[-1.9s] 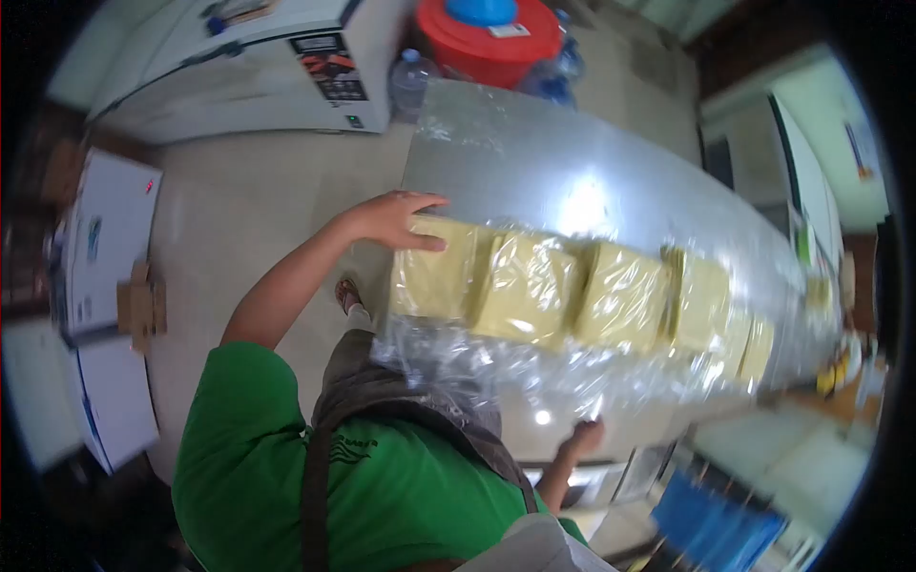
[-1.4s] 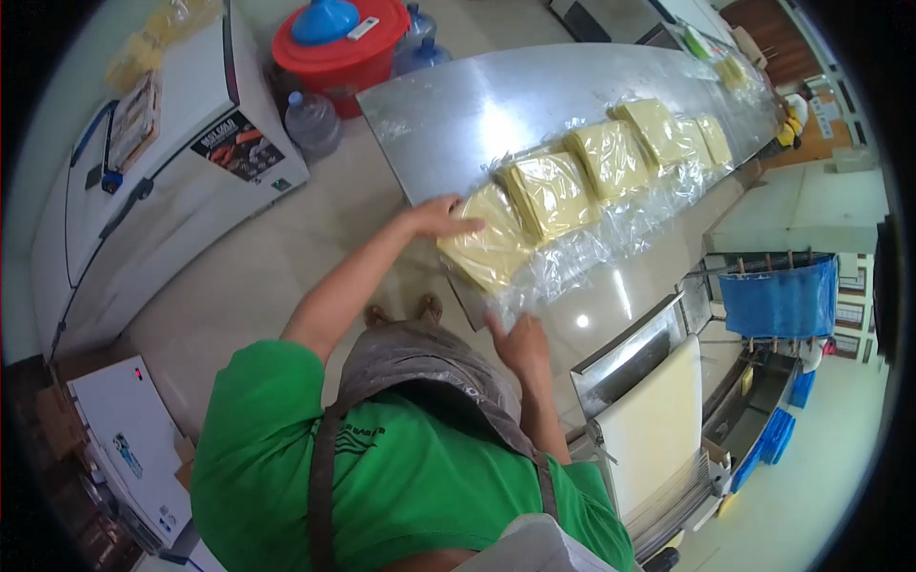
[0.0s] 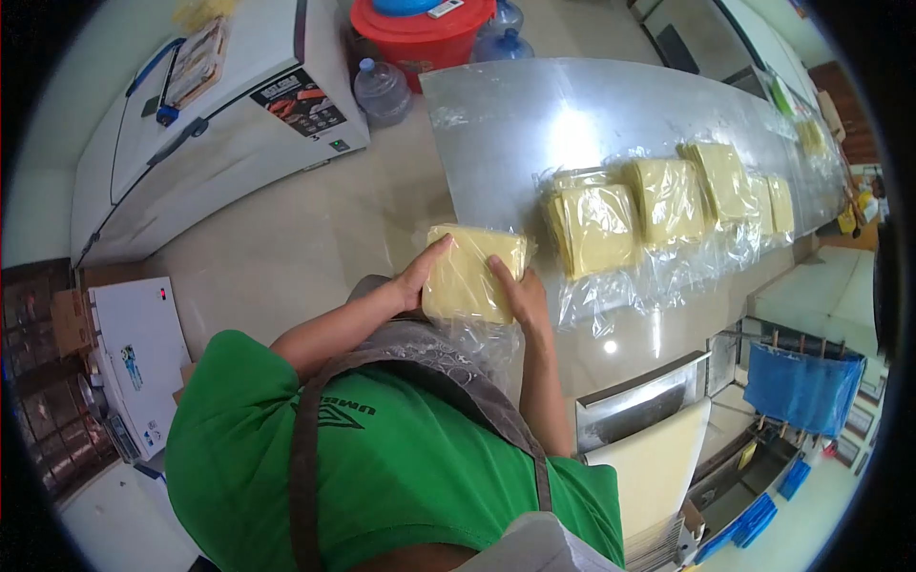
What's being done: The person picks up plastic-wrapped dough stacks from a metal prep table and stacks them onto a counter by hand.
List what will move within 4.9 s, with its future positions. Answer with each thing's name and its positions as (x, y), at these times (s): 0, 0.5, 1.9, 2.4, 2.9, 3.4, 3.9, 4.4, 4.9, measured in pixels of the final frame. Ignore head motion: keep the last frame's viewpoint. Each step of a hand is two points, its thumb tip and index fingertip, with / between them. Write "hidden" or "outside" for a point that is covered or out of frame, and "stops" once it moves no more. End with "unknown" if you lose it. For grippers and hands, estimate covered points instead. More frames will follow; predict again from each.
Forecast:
plastic-wrapped yellow dough stack: (474, 275) (319, 183) outside outside stops
plastic-wrapped yellow dough stack: (594, 227) (594, 227) (594, 227) (594, 227) (594, 227) (594, 227) (597, 220) (594, 214) (507, 197)
left hand: (447, 235)/(474, 248) (300, 160)/(327, 166) (205, 50)/(212, 56) (191, 69)/(200, 75) (220, 52)/(231, 56) (326, 71)/(345, 75) (553, 213)/(580, 155) (574, 196)/(603, 168) (484, 158)/(511, 149)
right hand: (495, 261)/(510, 272) (321, 180)/(337, 169) outside outside (287, 24)/(292, 31) (501, 260)/(511, 281) (589, 233)/(606, 253) (616, 232)/(613, 240) (513, 208)/(516, 218)

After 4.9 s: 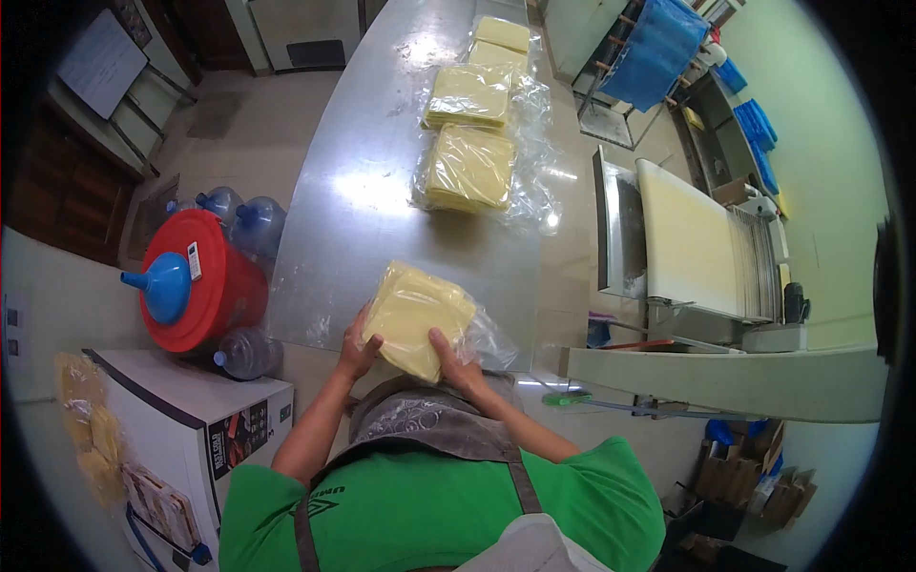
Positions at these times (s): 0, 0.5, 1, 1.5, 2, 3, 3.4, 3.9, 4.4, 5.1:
plastic-wrapped yellow dough stack: (418, 319) (413, 326) (424, 325) (396, 361) (289, 413) (83, 417) (88, 420) (93, 431) stops
left hand: (383, 334)/(374, 296) (348, 359)/(335, 344) (377, 356)/(360, 354) (318, 386)/(345, 361) (235, 455)/(245, 428) (69, 449)/(77, 444) (78, 451)/(82, 447) (88, 456)/(93, 464) (112, 464)/(112, 458) (240, 371)/(241, 356)
right hand: (436, 326)/(439, 318) (477, 344)/(478, 304) (392, 296)/(394, 276) (374, 329)/(372, 335) (244, 410)/(258, 405) (64, 417)/(73, 421) (65, 420)/(73, 424) (68, 425)/(77, 427) (121, 381)/(129, 380) (475, 291)/(497, 286)

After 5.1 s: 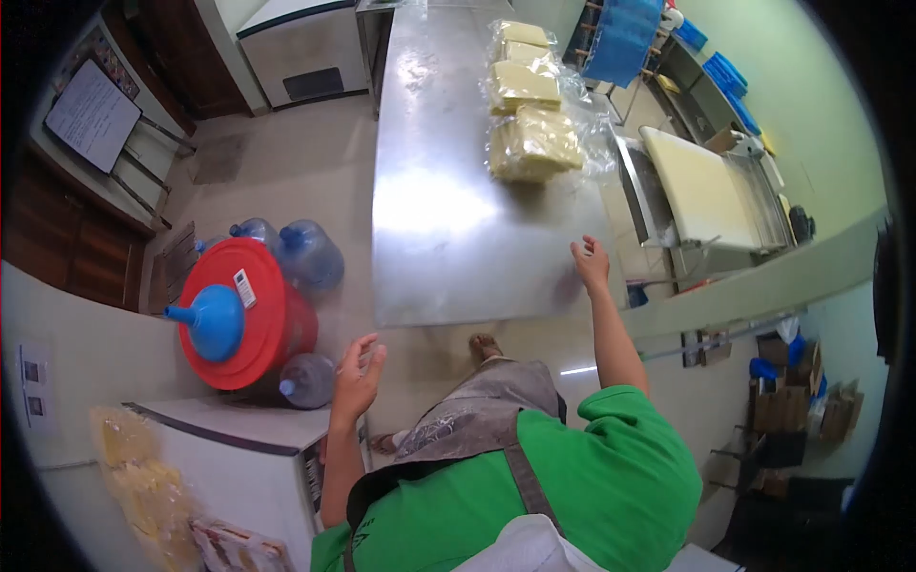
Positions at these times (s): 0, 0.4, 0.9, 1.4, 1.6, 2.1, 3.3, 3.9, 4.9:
plastic-wrapped yellow dough stack: (540, 143) (540, 143) (533, 152) (530, 159) (524, 164) (529, 166) (532, 281) (524, 290) (346, 413)
left hand: (383, 346)/(375, 333) (552, 177)/(522, 182) (520, 147)/(514, 151) (500, 145)/(503, 144) (442, 112)/(443, 120) (486, 145)/(509, 143) (469, 242)/(486, 240) (454, 271)/(494, 259) (278, 452)/(301, 411)
right hand: (571, 240)/(585, 233) (565, 176)/(566, 168) (561, 176)/(554, 166) (569, 138)/(562, 137) (550, 130)/(548, 133) (531, 127)/(524, 134) (576, 234)/(547, 241) (537, 228)/(518, 251) (322, 376)/(323, 382)

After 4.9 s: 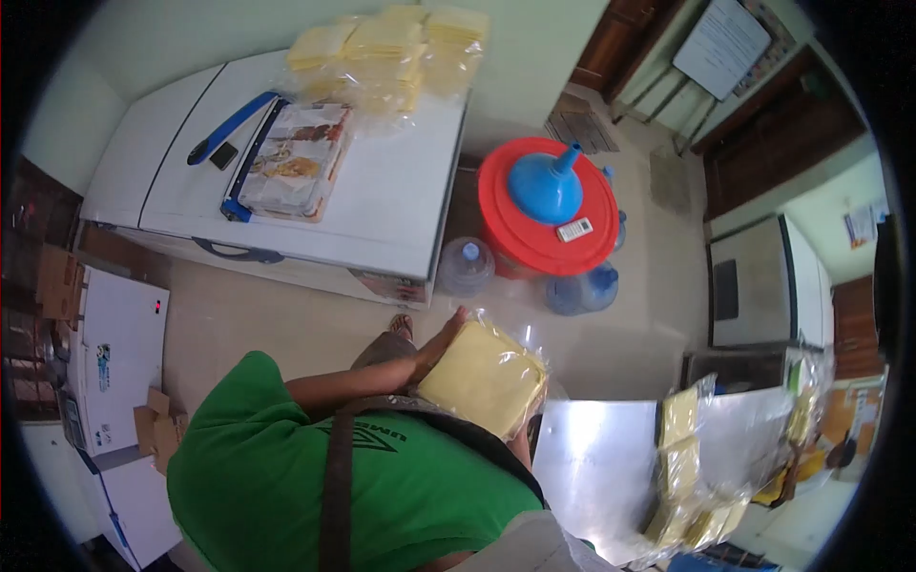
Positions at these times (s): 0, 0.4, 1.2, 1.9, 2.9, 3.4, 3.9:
plastic-wrapped yellow dough stack: (482, 378) (432, 190) (452, 90) (447, 75) (450, 66) stops
thin plastic-wrapped yellow dough pack: (680, 418) (680, 418) (680, 418) (680, 418) (680, 418) (676, 418) (663, 427)
thin plastic-wrapped yellow dough pack: hidden hidden hidden hidden (698, 460) (689, 463) (637, 494)
left hand: (462, 305)/(497, 337) (397, 123)/(440, 144) (424, 78)/(429, 87) (441, 76)/(432, 101) (591, 331)/(579, 325) (682, 408)/(678, 389) (694, 424)/(693, 414)
right hand: (532, 374)/(517, 361) (473, 148)/(458, 150) (482, 69)/(468, 74) (482, 64)/(467, 69) (623, 464)/(635, 470) (683, 461)/(698, 449) (612, 482)/(626, 467)

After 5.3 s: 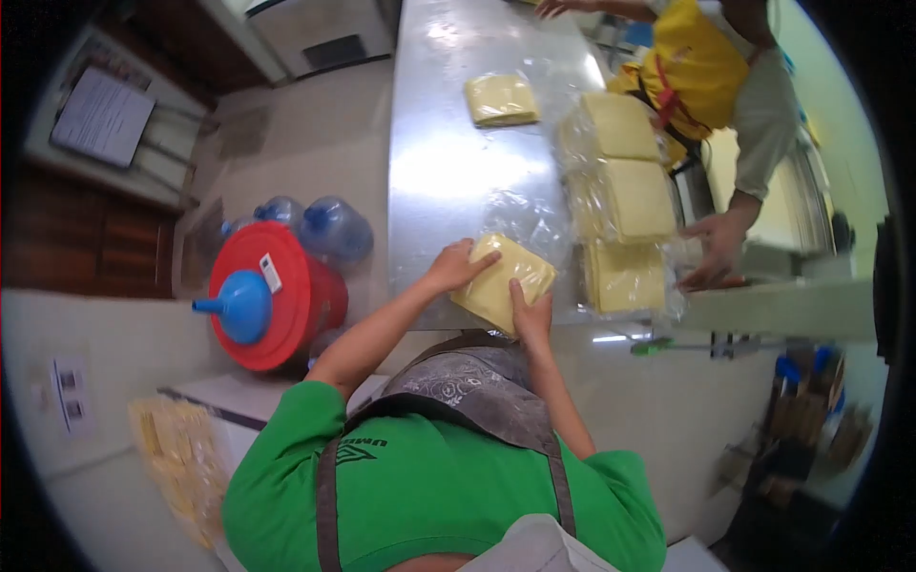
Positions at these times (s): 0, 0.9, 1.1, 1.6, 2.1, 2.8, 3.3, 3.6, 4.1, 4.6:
thin plastic-wrapped yellow dough pack: (502, 283) (324, 390) (256, 441) (145, 449) (154, 429) (163, 431) stops
left hand: (499, 253)/(471, 245) (265, 399)/(292, 386) (207, 459)/(224, 438) (229, 536)/(235, 521) (240, 543)/(248, 533) (246, 524)/(260, 515) (298, 469)/(317, 463) (462, 375)/(475, 372) (590, 280)/(580, 267) (607, 274)/(594, 263)
right hand: (513, 281)/(534, 278) (322, 389)/(326, 377) (248, 442)/(252, 426) (138, 462)/(137, 459) (149, 449)/(152, 443) (273, 429)/(277, 410) (598, 349)/(635, 350) (706, 286)/(705, 282) (668, 266)/(674, 256) (643, 255)/(631, 256)

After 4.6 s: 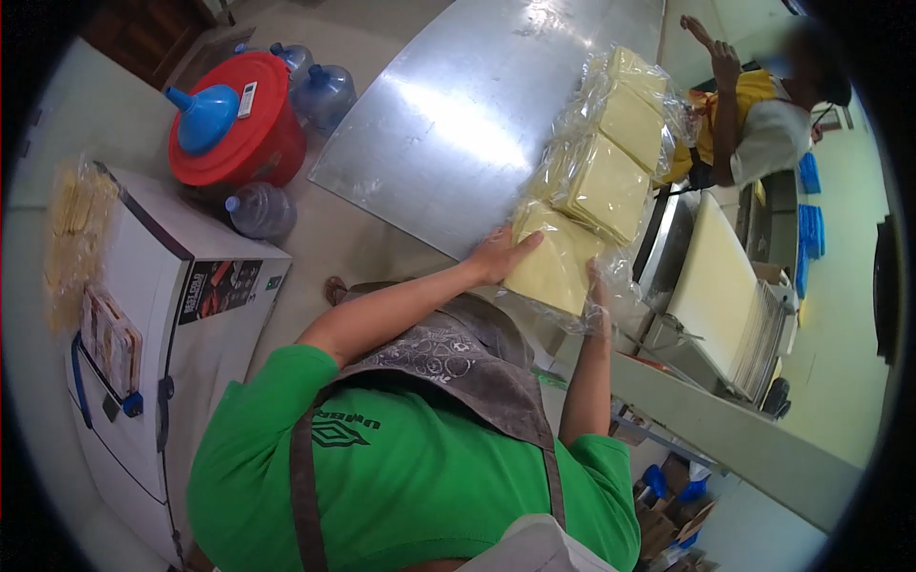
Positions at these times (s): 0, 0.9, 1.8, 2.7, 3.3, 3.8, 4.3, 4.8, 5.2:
plastic-wrapped yellow dough stack: (554, 260) (480, 261) (412, 278) (102, 283) (88, 274) (84, 277) (84, 278) (71, 285) (104, 271)
left hand: (537, 231)/(532, 224) (448, 272)/(417, 237) (359, 260)/(405, 258) (83, 287)/(100, 277) (76, 280)/(87, 271) (71, 302)/(73, 308) (116, 341)/(96, 336) (62, 282)/(68, 270) (90, 276)/(85, 276)
right hand: (586, 255)/(574, 253) (476, 249)/(475, 195) (448, 233)/(441, 237) (92, 260)/(100, 267) (87, 262)/(96, 261) (75, 260)/(88, 254) (81, 271)/(85, 257) (96, 248)/(109, 230) (207, 281)/(220, 269)

